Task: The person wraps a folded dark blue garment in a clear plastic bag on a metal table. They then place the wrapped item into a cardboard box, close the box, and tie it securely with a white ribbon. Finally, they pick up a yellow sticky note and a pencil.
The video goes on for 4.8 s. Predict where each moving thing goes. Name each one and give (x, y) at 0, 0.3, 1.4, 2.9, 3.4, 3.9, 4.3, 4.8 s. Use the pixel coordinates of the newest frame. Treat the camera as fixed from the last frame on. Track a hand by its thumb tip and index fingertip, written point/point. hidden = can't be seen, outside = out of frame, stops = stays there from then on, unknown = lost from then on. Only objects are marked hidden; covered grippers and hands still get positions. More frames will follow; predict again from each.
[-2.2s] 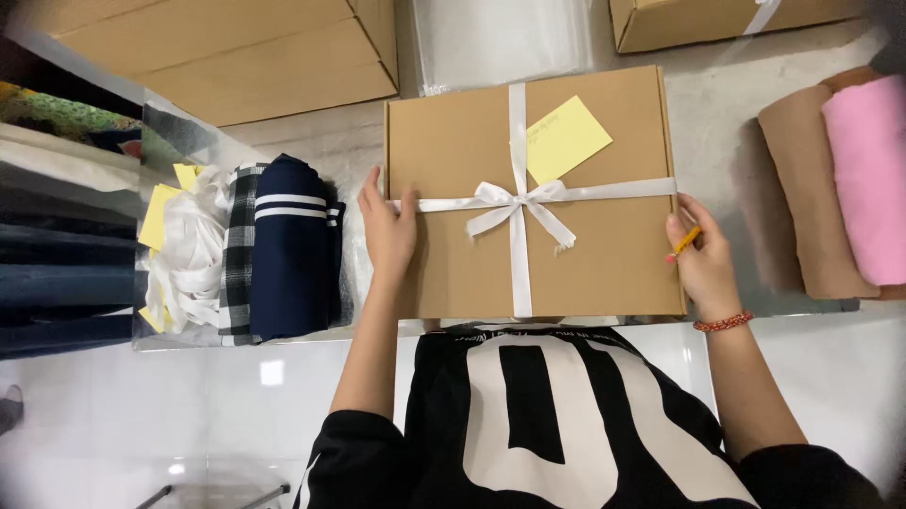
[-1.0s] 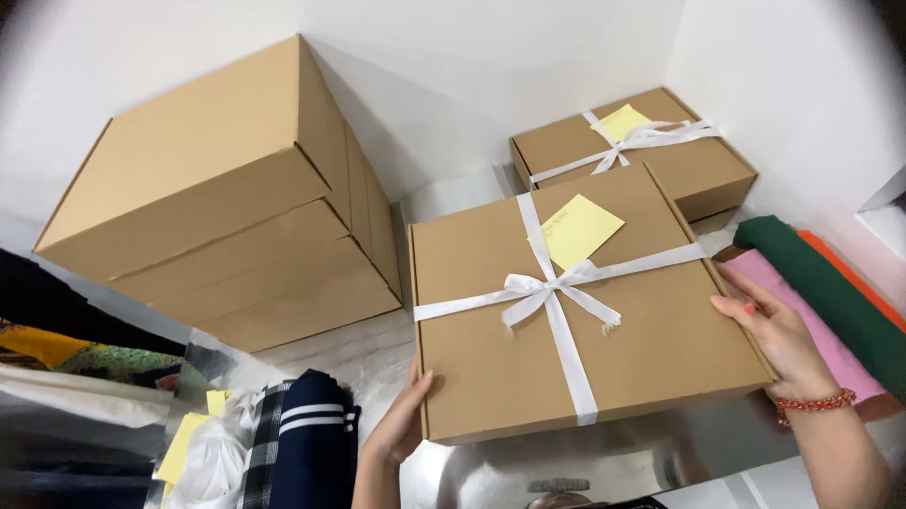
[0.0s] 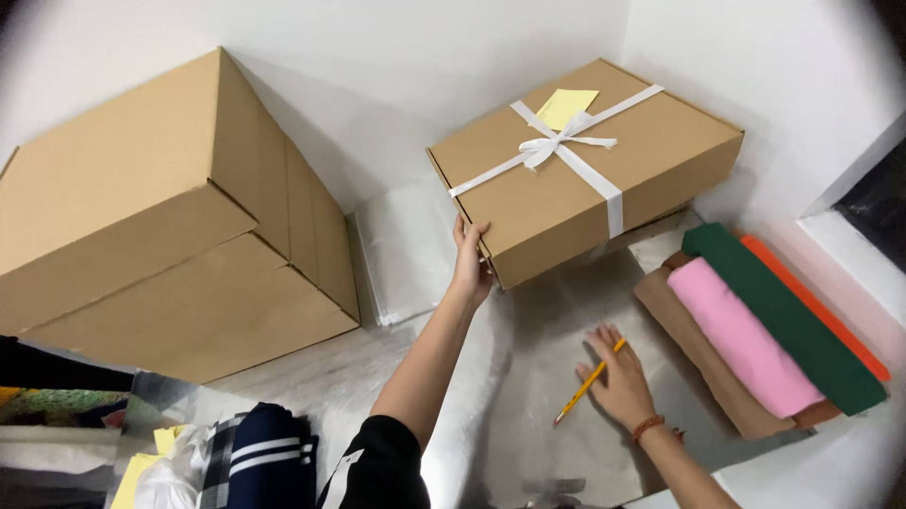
ribbon-tied cardboard box with yellow note: (580, 163) (584, 143) (587, 131) (472, 179) stops
yellow pencil: (590, 380) (585, 390) (585, 389) (462, 410) (450, 398) (210, 443) (176, 401) (197, 389)
left hand: (484, 226)/(468, 212) (501, 189)/(473, 181) (501, 182)/(482, 175) (453, 432)/(449, 416) (421, 438)/(426, 429) (121, 501)/(126, 492) (110, 441)/(113, 433) (135, 415)/(143, 410)
right hand: (578, 366)/(582, 336) (578, 371)/(582, 351) (577, 367)/(583, 348) (454, 429)/(432, 414) (452, 395)/(434, 362) (208, 456)/(202, 400) (191, 457)/(184, 425) (189, 461)/(189, 437)

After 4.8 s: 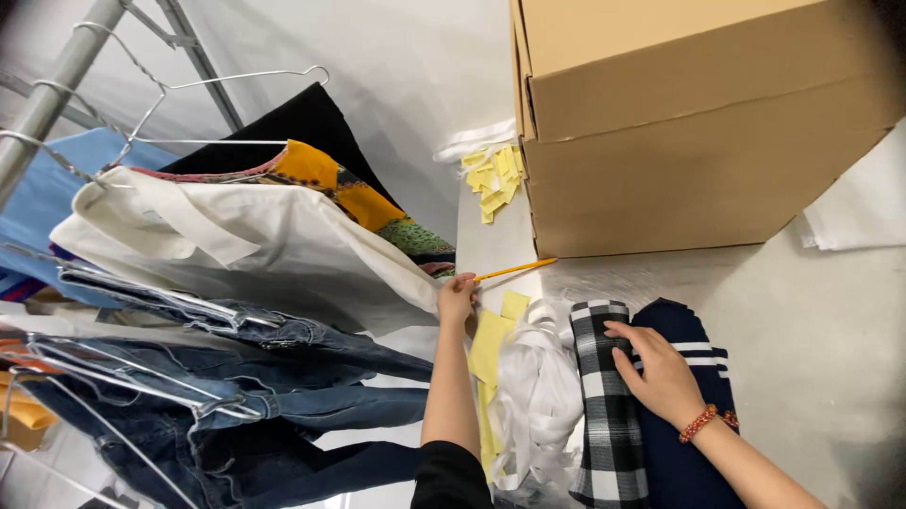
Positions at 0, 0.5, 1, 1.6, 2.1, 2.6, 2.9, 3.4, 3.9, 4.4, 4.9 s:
clear plastic bag: (864, 205) (864, 205) (864, 205) (864, 205) (864, 205) (864, 205) (864, 205) (883, 154) outside outside outside
left hand: (469, 280)/(475, 277) (474, 270)/(478, 273) (487, 260)/(467, 258) (512, 269)/(510, 263) (800, 364)/(805, 352) outside/(877, 363) (901, 403)/(864, 354) (899, 395)/(863, 351) (903, 398)/(883, 351) (903, 408)/(862, 368) outside/(904, 429)
right hand: (615, 352)/(607, 325) (614, 351)/(605, 338) (610, 349)/(601, 340) (678, 318)/(664, 308) (848, 416)/(853, 385) outside outside outside outside outside outside

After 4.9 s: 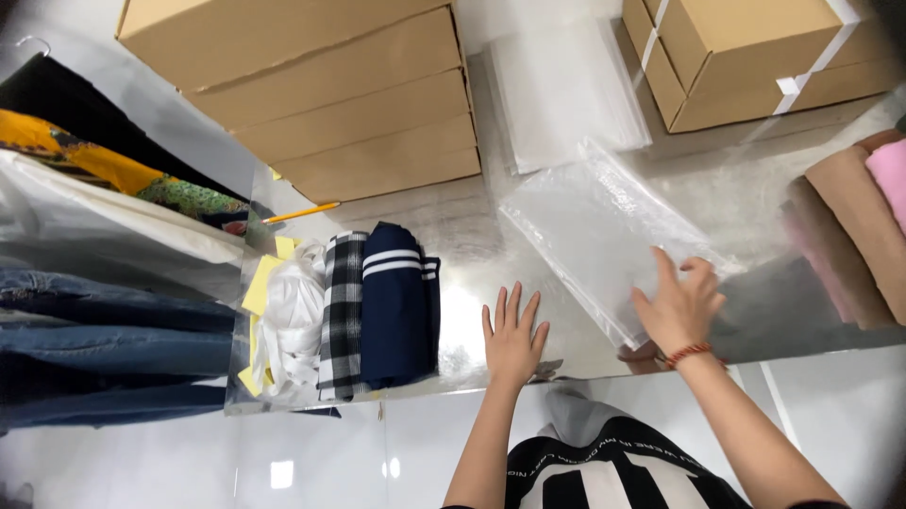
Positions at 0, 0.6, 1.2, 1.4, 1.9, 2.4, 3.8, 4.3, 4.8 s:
clear plastic bag: (612, 240) (613, 238) (592, 296) (591, 292) (674, 241) (640, 210) (609, 274) (613, 265) (597, 268)
left hand: (547, 322)/(538, 294) (545, 337)/(538, 309) (540, 323)/(540, 317) (542, 321)/(533, 322) (509, 245)/(521, 228) (565, 177)/(566, 130) (563, 381)/(569, 393) (565, 356)/(577, 374) (498, 368)/(501, 388)
right hand: (636, 292)/(655, 251) (603, 304)/(598, 290) (567, 340)/(570, 345) (571, 342)/(561, 325) (790, 281)/(789, 268) (654, 334)/(654, 338) (564, 377)/(571, 406) (575, 357)/(584, 378) (722, 327)/(720, 348)

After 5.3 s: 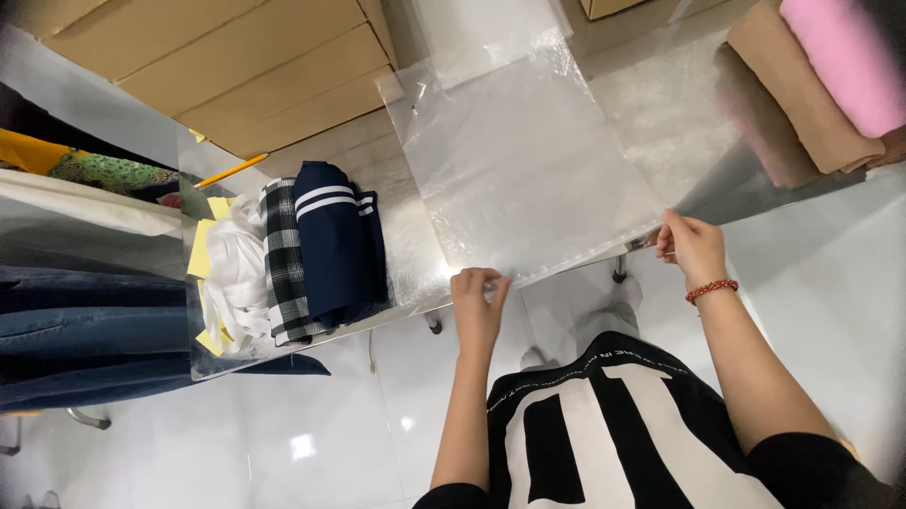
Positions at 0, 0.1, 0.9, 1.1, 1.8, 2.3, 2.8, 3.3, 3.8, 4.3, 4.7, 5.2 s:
clear plastic bag: (521, 163) (525, 161) (514, 163) (519, 156) (549, 172) (532, 113) (525, 109) (627, 65) (535, 111) (543, 94) (536, 105) (514, 108)
left hand: (509, 278)/(498, 278) (532, 294)/(516, 275) (528, 258)/(528, 228) (528, 237)/(525, 202) (553, 257)/(565, 210) (544, 230)/(549, 183) (537, 224)/(544, 169) (568, 203)/(578, 154) (536, 200)/(536, 158) (545, 225)/(534, 176) (530, 242)/(518, 193) (334, 252)/(323, 231)
right hand: (667, 212)/(660, 236) (670, 209)/(665, 232) (635, 218)/(628, 240) (549, 244)/(542, 241) (479, 152)/(481, 104) (465, 135)/(472, 38) (491, 108)/(506, 25) (484, 80)/outside (521, 221)/(530, 131) (656, 201)/(656, 180) (665, 194)/(680, 159) (620, 212)/(664, 171)

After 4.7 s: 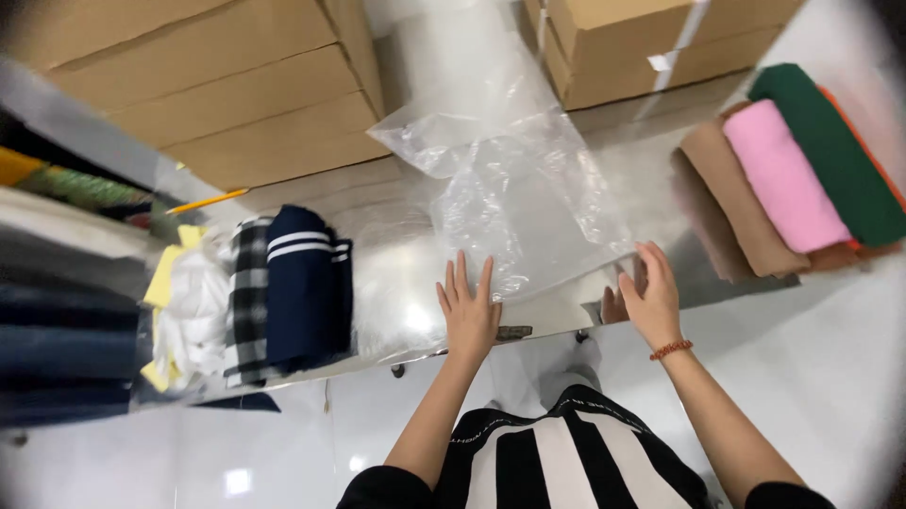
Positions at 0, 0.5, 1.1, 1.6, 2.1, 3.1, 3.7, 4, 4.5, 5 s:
clear plastic bag: (510, 191) (489, 191) (489, 191) (489, 191) (489, 191) (489, 191) (497, 189) (494, 189) (512, 222) (457, 265)
rolled navy garment with white stripes: (307, 287) (301, 286) (346, 311) (379, 327) (524, 290) (629, 299) (615, 299) (610, 308) (576, 347) (543, 256)
left hand: (496, 305)/(489, 259) (304, 295)/(296, 274) (349, 318)/(321, 319) (343, 352)/(355, 314) (518, 301)/(491, 271) (490, 297)/(505, 259) (489, 292)/(494, 287) (475, 290)/(484, 276) (470, 284)/(495, 253) (473, 325)/(493, 291)
right hand: (622, 276)/(636, 246) (581, 288)/(621, 257) (441, 318)/(458, 275) (429, 285)/(408, 323) (586, 253)/(526, 267) (640, 288)/(627, 286) (623, 284)/(619, 282) (618, 295)/(616, 285) (573, 324)/(566, 295) (556, 238)/(557, 240)

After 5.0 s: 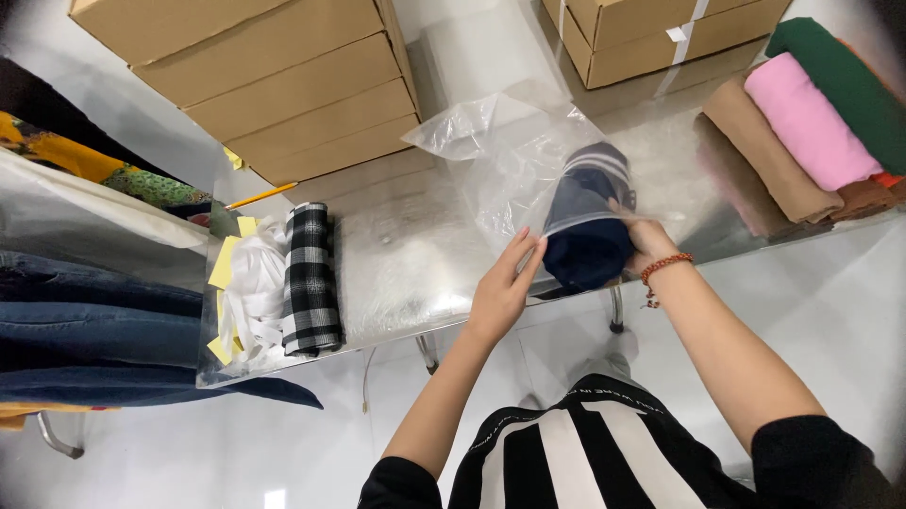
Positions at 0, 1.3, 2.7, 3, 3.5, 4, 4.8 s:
clear plastic bag: (531, 170) (528, 205) (624, 204) (622, 204) (626, 215) (613, 212) (601, 195)
rolled navy garment with white stripes: (587, 219) (534, 210) (616, 217) (622, 216) (610, 197) (607, 203) (580, 139)
left hand: (529, 272)/(546, 238) (493, 286)/(470, 284) (556, 289)/(548, 299) (558, 296)/(550, 306) (548, 300)/(541, 311) (535, 261)/(501, 255) (555, 286)/(502, 264)
right hand: (599, 200)/(599, 207) (501, 227)/(560, 228) (598, 268)/(596, 231) (579, 273)/(573, 234) (589, 243)/(574, 215) (600, 257)/(598, 223) (577, 191)/(572, 166)

